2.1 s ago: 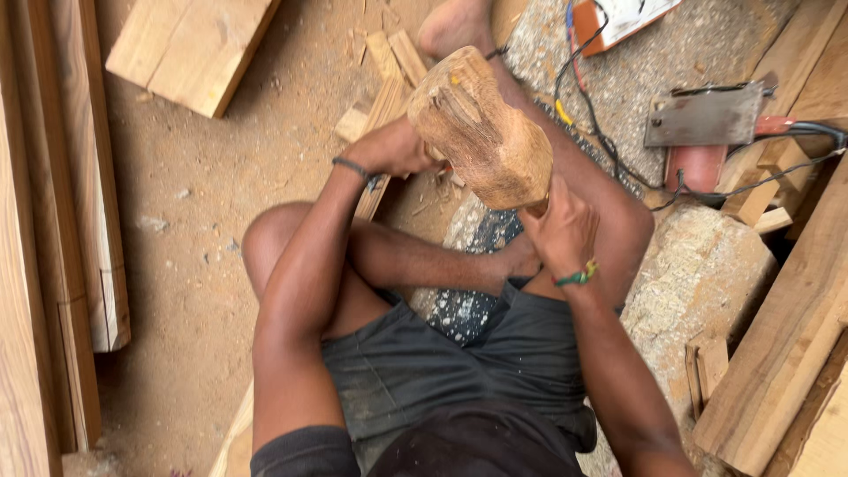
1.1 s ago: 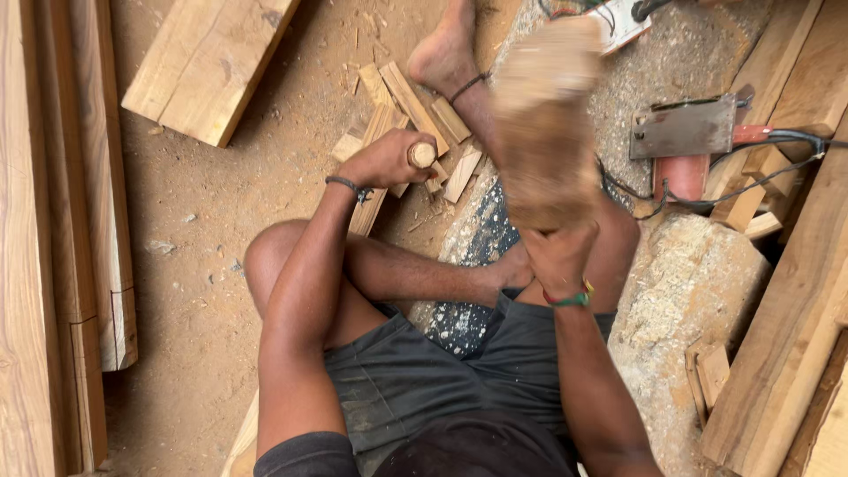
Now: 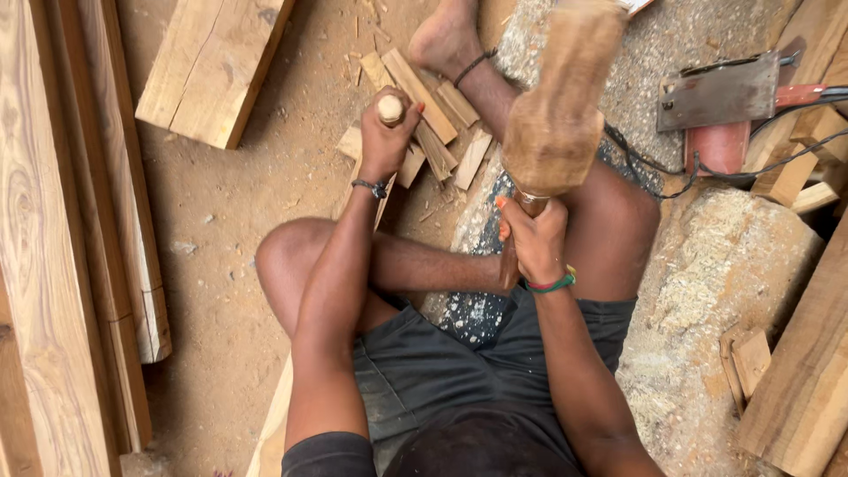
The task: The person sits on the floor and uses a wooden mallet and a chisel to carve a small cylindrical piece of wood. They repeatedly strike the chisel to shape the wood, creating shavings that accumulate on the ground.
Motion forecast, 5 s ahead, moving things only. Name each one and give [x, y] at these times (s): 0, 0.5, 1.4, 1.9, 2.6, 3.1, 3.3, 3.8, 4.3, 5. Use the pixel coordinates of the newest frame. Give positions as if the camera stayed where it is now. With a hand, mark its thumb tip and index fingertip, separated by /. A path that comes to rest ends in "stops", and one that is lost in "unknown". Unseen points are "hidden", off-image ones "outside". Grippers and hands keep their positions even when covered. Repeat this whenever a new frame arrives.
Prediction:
wooden mallet: [553, 139] [592, 163] [601, 152] [461, 142] [459, 134] [446, 136] [508, 135] [551, 145] [672, 150] [516, 127]
wooden-handled chisel: [390, 109] [410, 118] [429, 136] hidden hidden hidden [416, 129] [420, 132] [416, 139] [412, 142]
left hand: [423, 105]/[410, 109] [435, 136]/[418, 128] [439, 159]/[440, 126] [423, 168]/[428, 155] [420, 171]/[421, 158] [415, 168]/[418, 139] [431, 153]/[428, 136] [436, 159]/[423, 142] [430, 168]/[424, 145] [424, 171]/[423, 133]
right hand: [500, 194]/[508, 202] [527, 220]/[533, 223] [527, 205]/[533, 213] [506, 190]/[522, 181] [495, 188]/[522, 184] [490, 191]/[507, 183] [486, 202]/[509, 195] [523, 215]/[547, 199] [571, 176]/[580, 174] [518, 199]/[538, 183]

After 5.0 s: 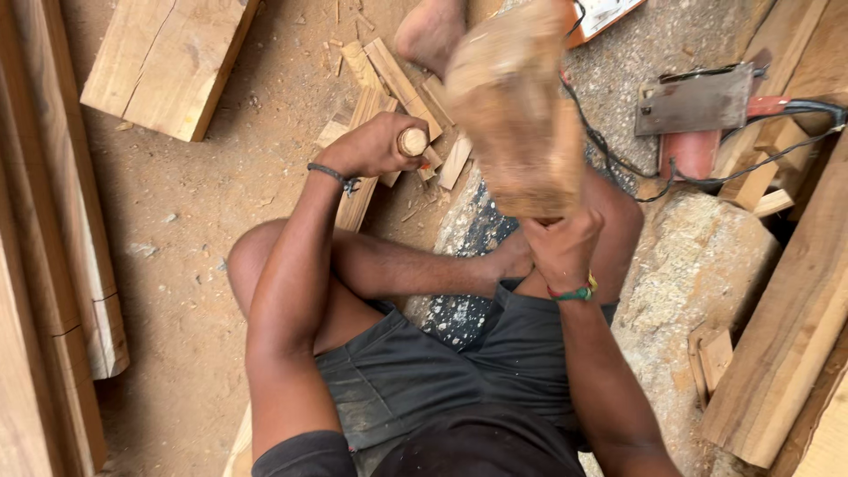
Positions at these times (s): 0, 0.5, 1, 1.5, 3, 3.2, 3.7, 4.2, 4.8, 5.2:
wooden mallet: [523, 133] [486, 152] [467, 170] [442, 189] [448, 214] stops
wooden-handled chisel: [412, 142] [404, 143] [409, 140] [328, 184] [505, 221] [498, 218] [504, 211] [479, 194] [337, 154] [359, 136]
long narrow wooden plank: [354, 209] [354, 209] [354, 209] [354, 209] [268, 391] [287, 389] [269, 381] [254, 399] stops
left hand: [424, 172]/[424, 133] [413, 169]/[415, 152] [429, 155]/[421, 141] [367, 164]/[328, 158] [290, 368]/[271, 345] [302, 370]/[272, 350] [282, 356]/[271, 360] [213, 324]/[197, 314] [386, 165]/[367, 158] [394, 147]/[371, 135]
right hand: [522, 204]/[543, 189] [491, 215]/[522, 191] [450, 225]/[457, 227] [468, 212]/[503, 182] [471, 262]/[469, 263] [465, 260]/[463, 261] [475, 249]/[473, 256] [450, 230]/[452, 241] [403, 211]/[415, 174] [466, 229]/[485, 219]

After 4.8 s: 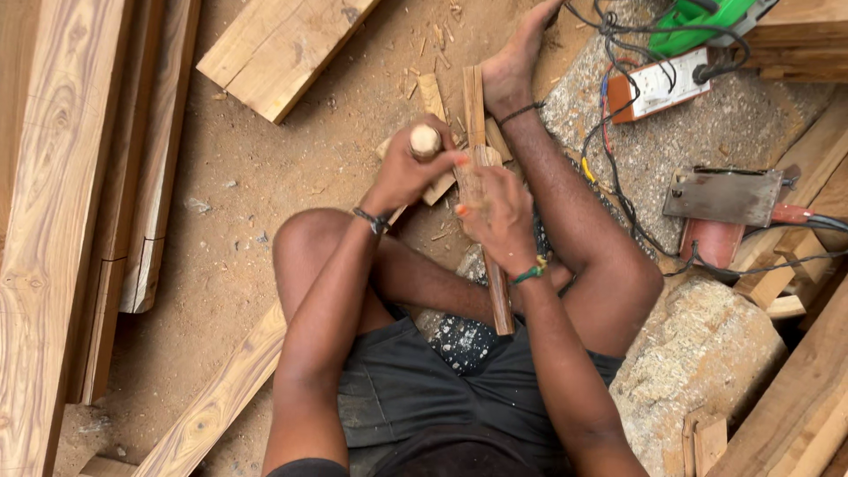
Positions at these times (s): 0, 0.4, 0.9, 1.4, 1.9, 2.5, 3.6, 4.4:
wooden mallet: [490, 252] [490, 252] [490, 252] [490, 252] [490, 252] [490, 252] [501, 226] [623, 131]
wooden-handled chisel: [424, 142] [443, 134] [452, 141] [445, 150] [441, 134] [459, 150] [444, 142] [448, 144]
left hand: [464, 162]/[449, 152] [470, 152]/[454, 136] [477, 156]/[463, 148] [466, 172]/[453, 159] [470, 152]/[454, 144] [480, 173]/[470, 156] [471, 162]/[456, 149] [474, 165]/[461, 151]
right hand: [462, 211]/[482, 180] [505, 249]/[522, 246] [501, 249]/[527, 235] [494, 257]/[524, 231] [491, 259]/[520, 235] [490, 258]/[517, 233] [497, 266]/[518, 242] [586, 166]/[651, 134]

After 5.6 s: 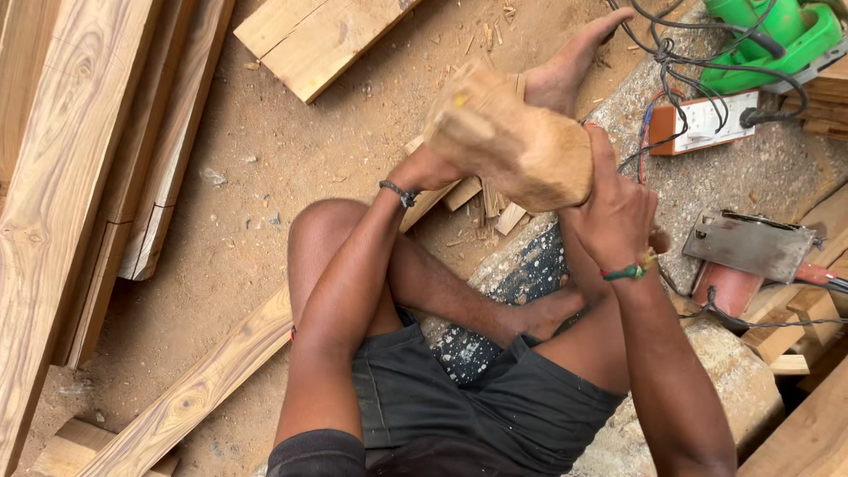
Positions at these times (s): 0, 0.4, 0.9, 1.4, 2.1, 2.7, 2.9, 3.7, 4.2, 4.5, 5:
wooden mallet: [527, 152] [733, 203] [616, 134] [527, 166] [533, 178] [505, 186] [551, 179] [548, 209] [561, 217] [557, 209] [538, 209]
wooden-handled chisel: hidden [472, 153] [469, 143] hidden hidden hidden [392, 118] [482, 144] [461, 129] [465, 119] [499, 140]
left hand: [493, 176]/[490, 161] [493, 177]/[481, 161] [487, 174]/[480, 158] [489, 183]/[493, 153] [482, 189]/[479, 165] [471, 184]/[471, 136] [421, 112]/[412, 113] [516, 166]/[499, 152] [496, 142]/[482, 134] [503, 139]/[485, 125] [527, 164]/[514, 146]
right hand: [559, 190]/[613, 128] [713, 164]/[741, 166] [598, 185]/[679, 135] [554, 190]/[590, 132] [556, 200]/[600, 146] [522, 214]/[566, 170] [531, 219]/[593, 186] [514, 249]/[552, 226] [526, 248]/[555, 234] [516, 234]/[533, 224] [500, 239]/[517, 229]

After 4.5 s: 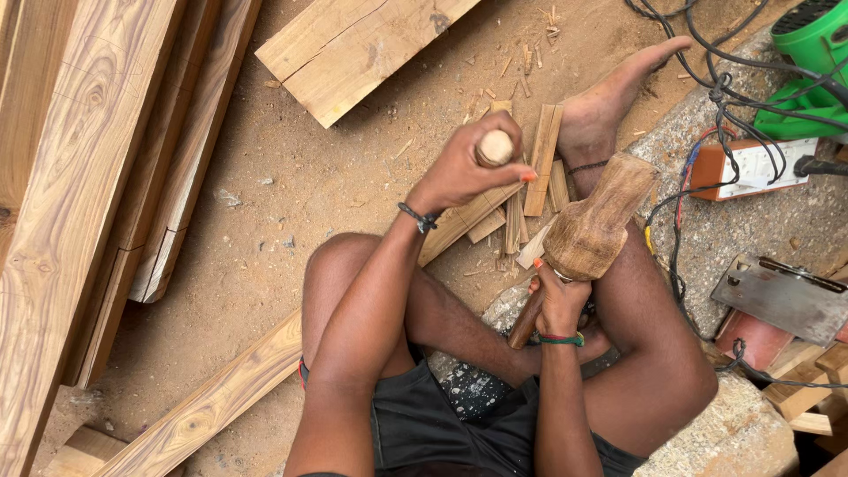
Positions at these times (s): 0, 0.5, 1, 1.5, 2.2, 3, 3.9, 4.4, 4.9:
wooden mallet: [583, 238] [561, 233] [595, 262] [596, 270] [593, 266] [587, 261] [583, 258] [631, 261] [598, 230]
wooden-handled chisel: [493, 148] [528, 171] [515, 183] [473, 150] [517, 182] [509, 178] [504, 175] [507, 175] [521, 171]
left hand: [533, 174]/[515, 156] [558, 199]/[544, 177] [532, 216]/[521, 194] [510, 167]/[491, 164] [543, 202]/[527, 189] [540, 204]/[522, 187] [536, 194]/[514, 180] [537, 197]/[521, 174] [541, 197]/[530, 171]
right hand: [537, 261]/[555, 252] [519, 265]/[538, 256] [538, 269]/[554, 262] [536, 274]/[551, 268] [535, 274]/[548, 269] [538, 272]/[554, 267] [534, 274]/[555, 269] [611, 248]/[706, 226] [627, 232]/[730, 189]

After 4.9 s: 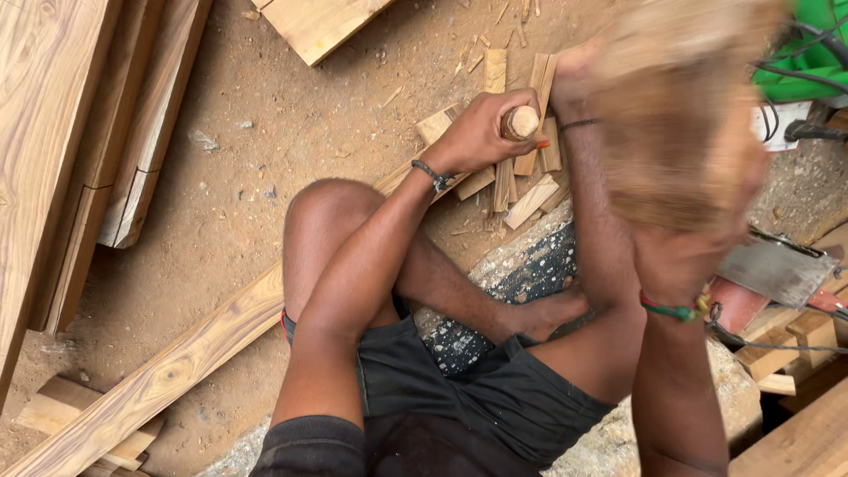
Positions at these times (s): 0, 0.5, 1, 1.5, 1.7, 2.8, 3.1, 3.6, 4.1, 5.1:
wooden mallet: [676, 139] [567, 143] [606, 196] [480, 178] stops
wooden-handled chisel: [519, 123] [488, 93] [453, 61] [532, 135] [535, 177] [526, 154] [499, 131] [510, 144] [509, 146] [480, 139]
left hand: [538, 151]/[528, 125] [532, 164]/[523, 130] [481, 65]/[460, 58] [582, 139]/[552, 118] [576, 180]/[566, 160] [568, 130]/[546, 127] [559, 117]/[540, 113] [562, 142]/[550, 126] [561, 145]/[549, 130] [560, 175]/[547, 162]
right hand: [629, 186]/[741, 140] [582, 197]/[653, 144] [555, 232]/[594, 222] [531, 225]/[558, 208] [535, 214]/[570, 188] [526, 182]/[544, 155] [591, 53]/[573, 60] [546, 7]/[524, 50] [557, 20]/[523, 69] [483, 98]/[490, 127]

